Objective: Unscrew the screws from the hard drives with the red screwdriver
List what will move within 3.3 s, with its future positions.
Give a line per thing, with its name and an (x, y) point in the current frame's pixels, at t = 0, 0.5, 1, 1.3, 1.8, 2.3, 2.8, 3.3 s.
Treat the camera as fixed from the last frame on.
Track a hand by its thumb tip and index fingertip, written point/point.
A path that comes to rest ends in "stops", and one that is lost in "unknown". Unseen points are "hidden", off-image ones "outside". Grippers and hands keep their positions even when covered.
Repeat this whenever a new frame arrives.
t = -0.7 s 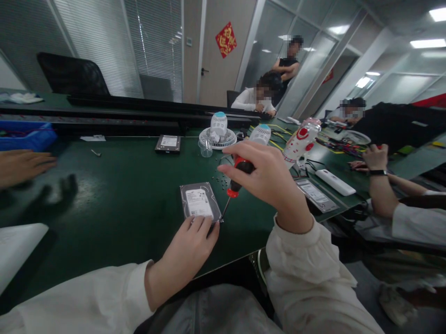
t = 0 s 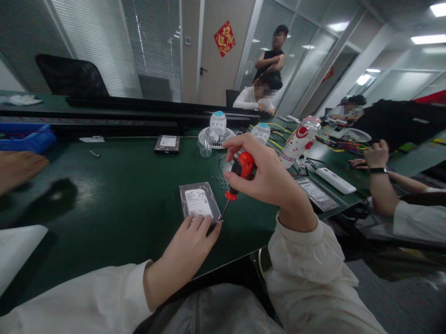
red and black screwdriver: (234, 184) (233, 184) (235, 186) (237, 186) (260, 173) (254, 205) (248, 199) (248, 199)
right hand: (226, 173)/(222, 152) (224, 178)/(227, 161) (232, 175)/(230, 165) (236, 174)/(235, 165) (265, 164)/(270, 155) (250, 212)/(255, 214) (231, 222)/(229, 216) (221, 221)/(221, 224)

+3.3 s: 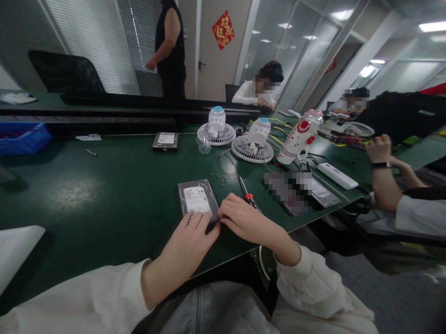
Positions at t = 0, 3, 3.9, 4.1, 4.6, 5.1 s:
red and black screwdriver: (249, 198) (193, 156) (163, 177) (161, 177) (156, 177) (169, 180)
left hand: (206, 232)/(217, 223) (189, 227)/(182, 234) (186, 224)/(180, 234) stops
right hand: (221, 218)/(221, 222) (201, 149)/(205, 100) (191, 183)/(183, 152) (189, 184)/(181, 152) (178, 179)/(185, 155) (180, 169)/(172, 132)

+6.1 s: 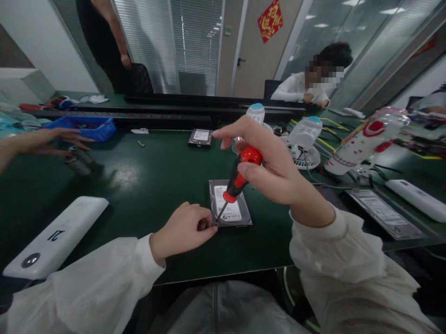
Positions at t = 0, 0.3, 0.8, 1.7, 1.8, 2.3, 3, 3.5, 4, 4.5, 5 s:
red and black screwdriver: (235, 186) (228, 183) (226, 185) (228, 182) (228, 183) (229, 183) (301, 192) (285, 213) (282, 216) stops
small metal screw: (216, 224) (216, 223) (216, 224) (217, 223) (217, 223) (219, 224) (215, 221) (215, 222) (217, 220) (217, 235) (249, 192)
left hand: (216, 228)/(207, 231) (217, 227)/(207, 232) (217, 225)/(207, 231) (216, 226)/(207, 231) (216, 227)/(207, 231) (216, 227)/(207, 231) (215, 224)/(215, 224) (217, 223)/(216, 228) (219, 221)/(217, 228) (230, 238)/(218, 247) (214, 214)/(219, 212)
right hand: (236, 165)/(211, 143) (218, 176)/(221, 145) (222, 175)/(213, 157) (217, 174)/(219, 158) (222, 173)/(217, 158) (231, 176)/(224, 162) (294, 198)/(310, 202) (276, 229)/(278, 228) (272, 226)/(272, 216) (227, 246)/(221, 243) (256, 197)/(249, 196)

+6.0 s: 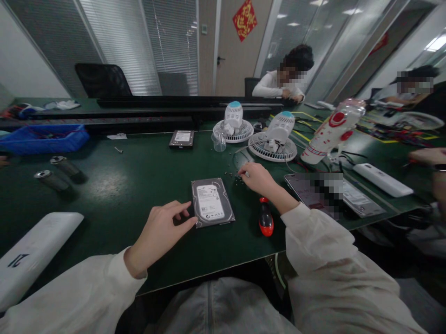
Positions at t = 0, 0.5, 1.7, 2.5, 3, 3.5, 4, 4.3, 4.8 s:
red and black screwdriver: (264, 208) (264, 208) (303, 138) (198, 155) (195, 157) (197, 159) (198, 161) stops
right hand: (243, 175)/(238, 175) (246, 176)/(243, 178) (282, 156)/(361, 61) (187, 155)/(185, 121) (185, 161)/(182, 127) (184, 151)/(187, 130) (192, 140)/(178, 136) (187, 137)/(168, 128) (191, 147)/(168, 127)

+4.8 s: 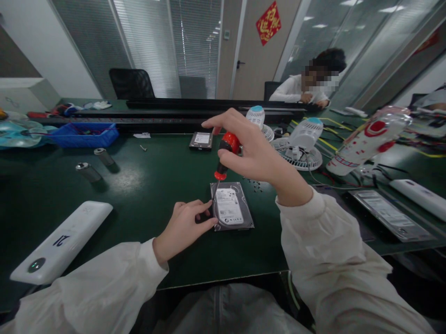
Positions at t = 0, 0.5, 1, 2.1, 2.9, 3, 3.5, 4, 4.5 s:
red and black screwdriver: (222, 167) (222, 168) (220, 167) (258, 141) (246, 192) (249, 194) (271, 195) (287, 195) (284, 194)
small metal screw: (213, 201) (212, 201) (212, 200) (211, 200) (215, 191) (216, 195) (223, 188) (254, 179) (255, 184)
left hand: (217, 218)/(216, 206) (217, 218)/(216, 206) (216, 218)/(217, 206) (213, 210)/(213, 200) (217, 190)/(214, 201) (221, 193)/(214, 206) (218, 193)/(215, 203) (207, 193)/(208, 191) (207, 194)/(208, 191)
right hand: (221, 152)/(202, 131) (210, 148)/(214, 145) (215, 152)/(205, 141) (263, 110)/(261, 110) (224, 185)/(216, 182) (220, 194)/(217, 190) (226, 189)/(228, 192) (256, 180)/(256, 182) (255, 182)/(257, 184)

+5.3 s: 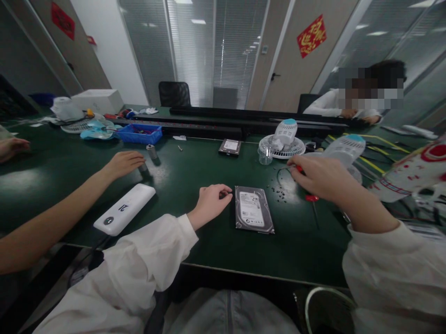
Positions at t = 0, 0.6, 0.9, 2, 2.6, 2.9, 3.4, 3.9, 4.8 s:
red and black screwdriver: (311, 195) (314, 153) (309, 148) (255, 160) (254, 160) (255, 158) (248, 161) stops
right hand: (291, 167)/(289, 166) (345, 122)/(331, 124) (344, 111)/(329, 122) (257, 146)/(258, 146) (258, 147)/(259, 132) (260, 148)/(259, 139) (245, 141)/(238, 132) (243, 142)/(234, 132) (245, 142)/(242, 122)

